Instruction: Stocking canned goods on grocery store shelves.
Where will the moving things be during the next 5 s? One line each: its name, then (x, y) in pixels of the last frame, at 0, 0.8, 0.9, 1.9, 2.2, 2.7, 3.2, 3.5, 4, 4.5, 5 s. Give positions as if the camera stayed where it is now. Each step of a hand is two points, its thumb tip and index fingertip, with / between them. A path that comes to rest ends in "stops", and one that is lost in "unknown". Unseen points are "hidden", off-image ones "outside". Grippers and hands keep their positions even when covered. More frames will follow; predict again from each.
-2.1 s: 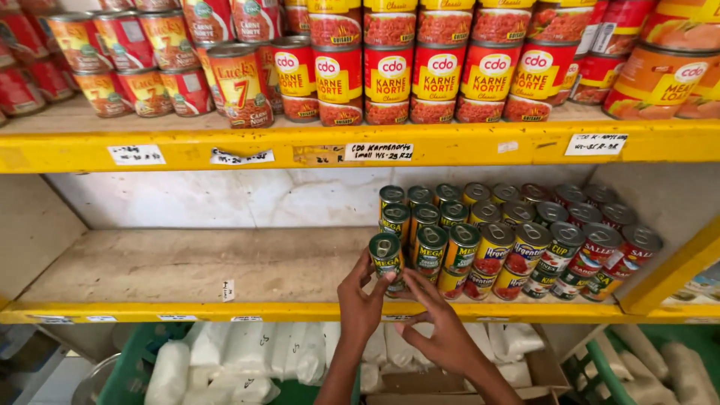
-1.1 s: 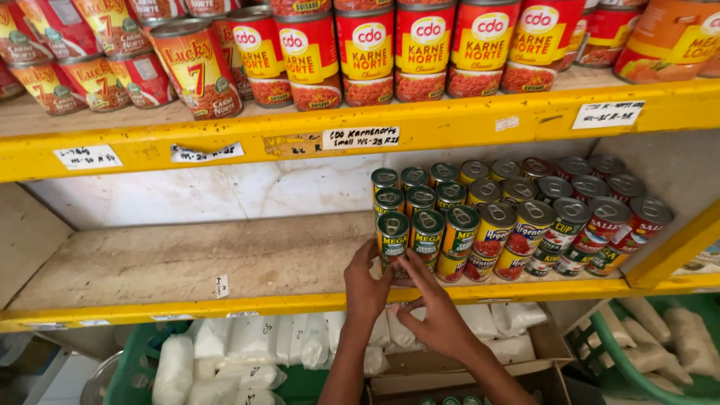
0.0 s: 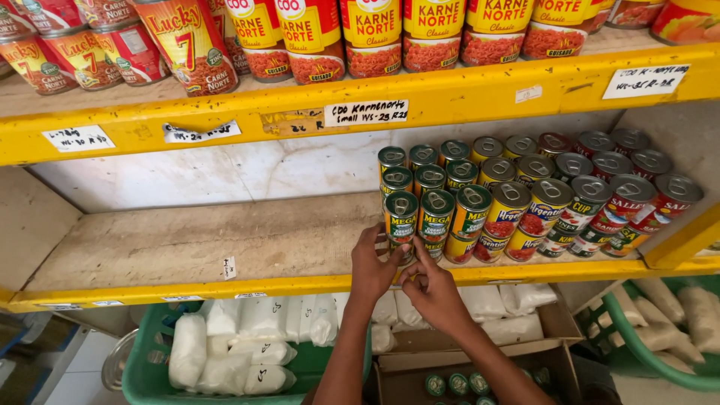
green Mega sardine can: hidden outside outside outside outside outside outside outside outside outside (472, 388)
left hand: (408, 247)/(390, 223) (400, 265)/(376, 235) (398, 274)/(382, 252) (411, 327)/(398, 287) (414, 336)/(401, 293) (416, 346)/(403, 301) (436, 361)/(426, 326) (439, 355)/(431, 325) (441, 355)/(432, 326) (445, 361)/(437, 329) (427, 383)/(442, 333)
right hand: (406, 284)/(417, 235) (431, 301)/(434, 253) (437, 306)/(441, 259) (507, 390)/(497, 362) (520, 398)/(513, 371) outside/(479, 392) outside/(448, 397) outside/(442, 397) outside outside outside/(453, 370)

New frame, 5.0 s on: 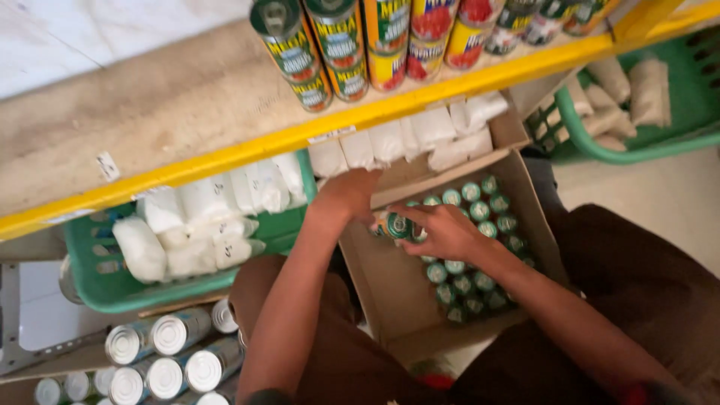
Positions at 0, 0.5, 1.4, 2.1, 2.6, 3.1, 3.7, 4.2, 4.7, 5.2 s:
green Mega sardine can: (394, 225) (377, 199) (323, 159) (264, 117) outside outside outside outside outside outside
left hand: (370, 225)/(379, 175) (377, 224)/(377, 189) (355, 184)/(349, 140) (324, 145)/(288, 81) outside outside outside outside outside (330, 130)/(323, 108)
right hand: (404, 245)/(390, 209) (396, 216)/(393, 169) (379, 166)/(386, 114) (348, 122)/(358, 76) (239, 5)/outside outside outside outside outside (362, 149)/(349, 136)

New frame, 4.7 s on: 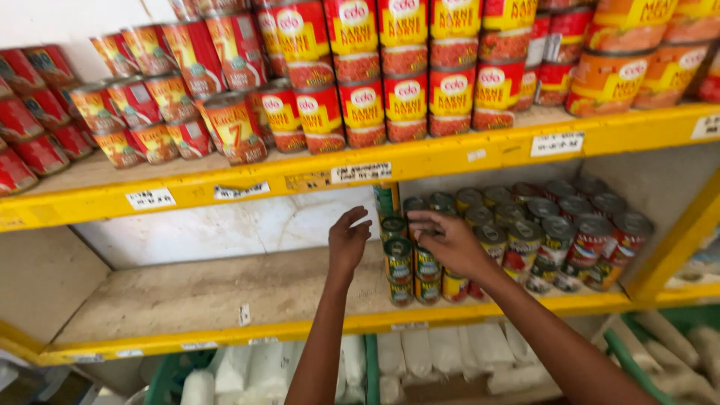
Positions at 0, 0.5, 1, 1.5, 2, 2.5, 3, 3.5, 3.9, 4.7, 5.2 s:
green Mega sardine can: outside outside outside outside outside outside outside outside outside (482, 394) (458, 369)
left hand: (363, 227)/(363, 208) (435, 316)/(433, 300) outside outside outside/(437, 402) outside/(436, 403) outside outside outside outside/(479, 391) (451, 399)/(447, 355)
right hand: (420, 236)/(411, 217) (458, 336)/(446, 324) outside/(465, 387) outside outside outside outside outside outside outside/(485, 367) (463, 400)/(463, 363)

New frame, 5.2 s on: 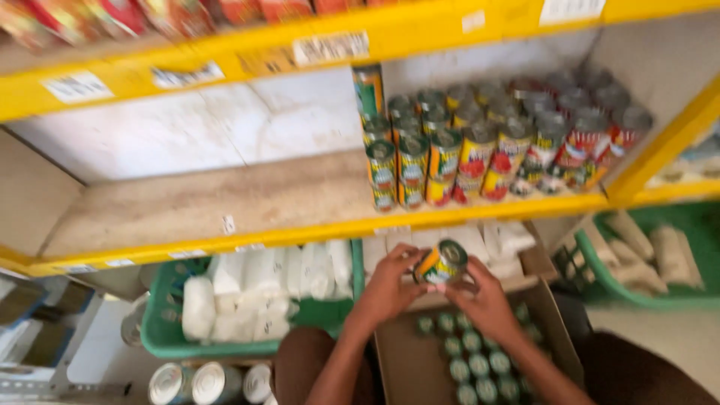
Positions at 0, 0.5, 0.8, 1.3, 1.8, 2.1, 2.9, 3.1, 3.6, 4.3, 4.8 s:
green Mega sardine can: (440, 263) (402, 163) (376, 103) (369, 96) (367, 95) (364, 94) (358, 99) stops
left hand: (432, 289)/(430, 251) (387, 185)/(386, 155) (362, 124)/(361, 103) (353, 112)/(360, 97) (355, 120)/(359, 97) (357, 123)/(353, 97) unknown
right hand: (444, 291)/(446, 259) (409, 189)/(424, 162) (385, 126)/(393, 88) (381, 114)/(384, 75) (377, 114)/(385, 78) (374, 113)/(382, 75) unknown

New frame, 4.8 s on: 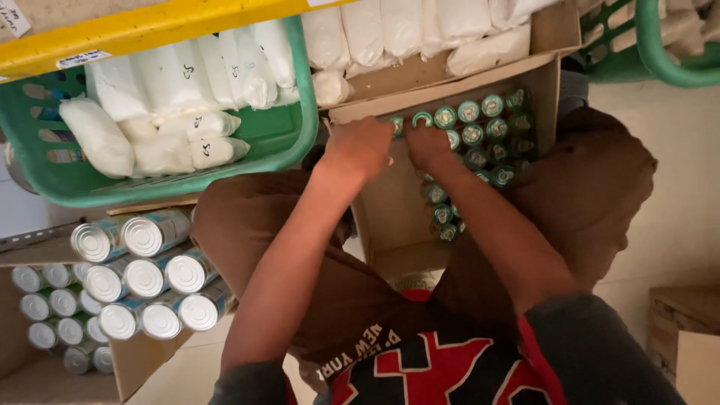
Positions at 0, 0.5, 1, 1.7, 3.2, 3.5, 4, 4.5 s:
green Mega sardine can: (395, 126) (395, 126) (408, 138) (408, 156) hidden hidden hidden outside
left hand: (388, 162)/(384, 139) (390, 150)/(378, 127) (393, 148)/(379, 121) (379, 143)/(371, 106) unknown
right hand: (415, 156)/(408, 124) (404, 146)/(408, 117) (411, 154)/(417, 134) (421, 146)/(410, 109) outside unknown

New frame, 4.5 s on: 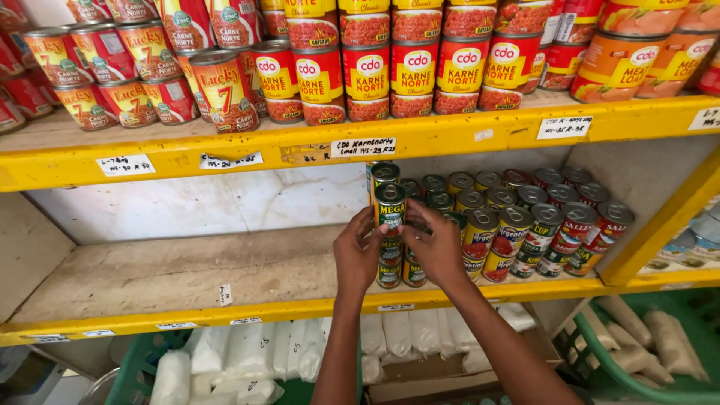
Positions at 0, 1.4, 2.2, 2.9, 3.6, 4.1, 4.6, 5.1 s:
green Mega sardine can: (389, 209) hidden (337, 219) hidden hidden hidden hidden hidden
right hand: (402, 229)/(405, 199) outside outside outside outside outside outside outside

